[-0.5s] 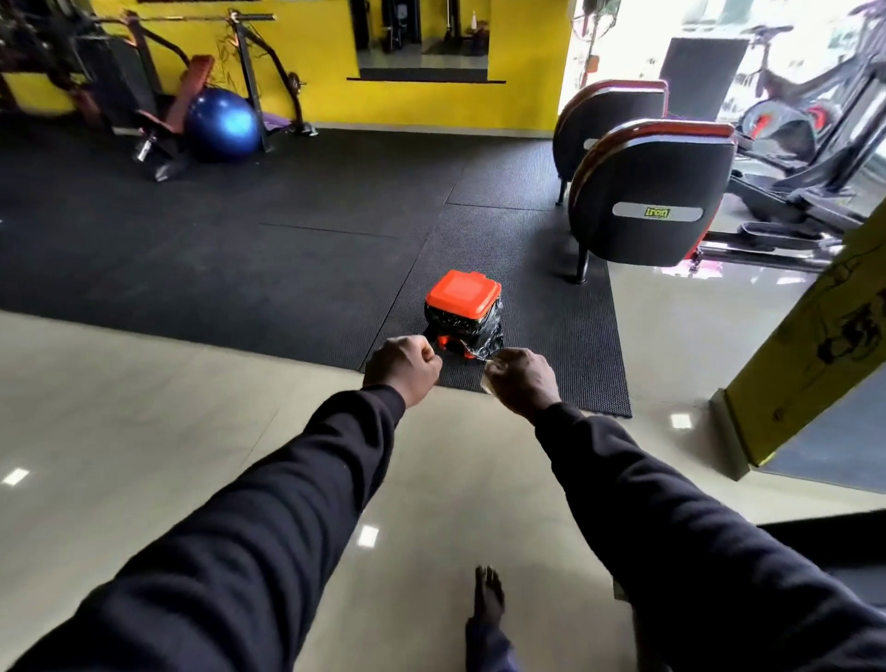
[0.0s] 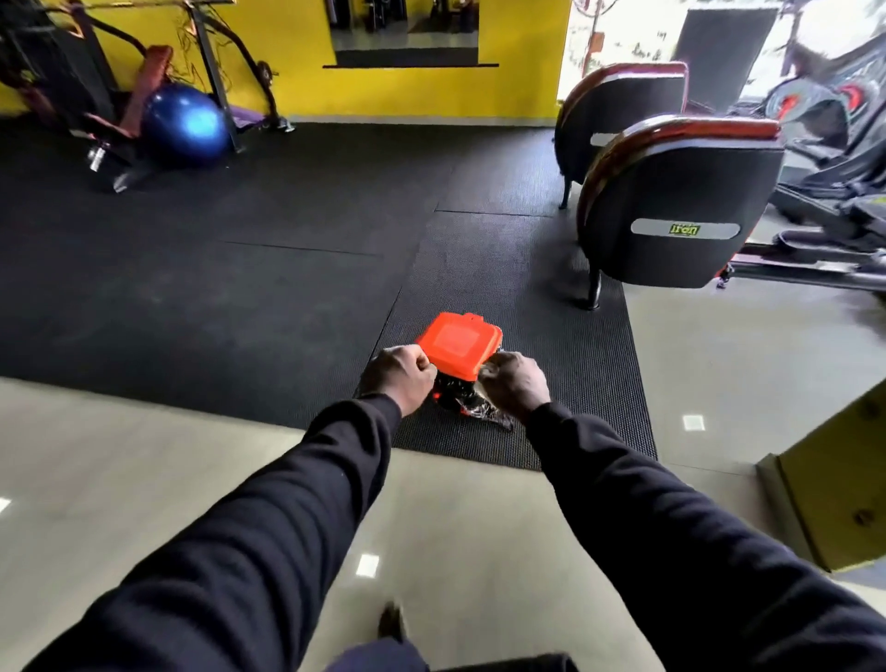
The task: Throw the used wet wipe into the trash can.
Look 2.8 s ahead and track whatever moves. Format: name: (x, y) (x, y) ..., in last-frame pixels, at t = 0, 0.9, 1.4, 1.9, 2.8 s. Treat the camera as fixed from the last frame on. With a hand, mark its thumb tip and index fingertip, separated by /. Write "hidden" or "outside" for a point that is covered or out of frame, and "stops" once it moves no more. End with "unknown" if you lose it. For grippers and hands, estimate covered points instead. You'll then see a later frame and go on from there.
crumpled used wet wipe: (483, 384) (483, 262) (479, 252) (462, 272) (458, 321)
left hand: (427, 364)/(424, 372) (451, 249)/(449, 256) (455, 240)/(453, 247) (446, 258)/(443, 264) (448, 314)/(446, 316)
right hand: (485, 375)/(488, 385) (486, 257)/(487, 263) (482, 246)/(481, 254) (464, 270)/(465, 276) (461, 322)/(461, 321)

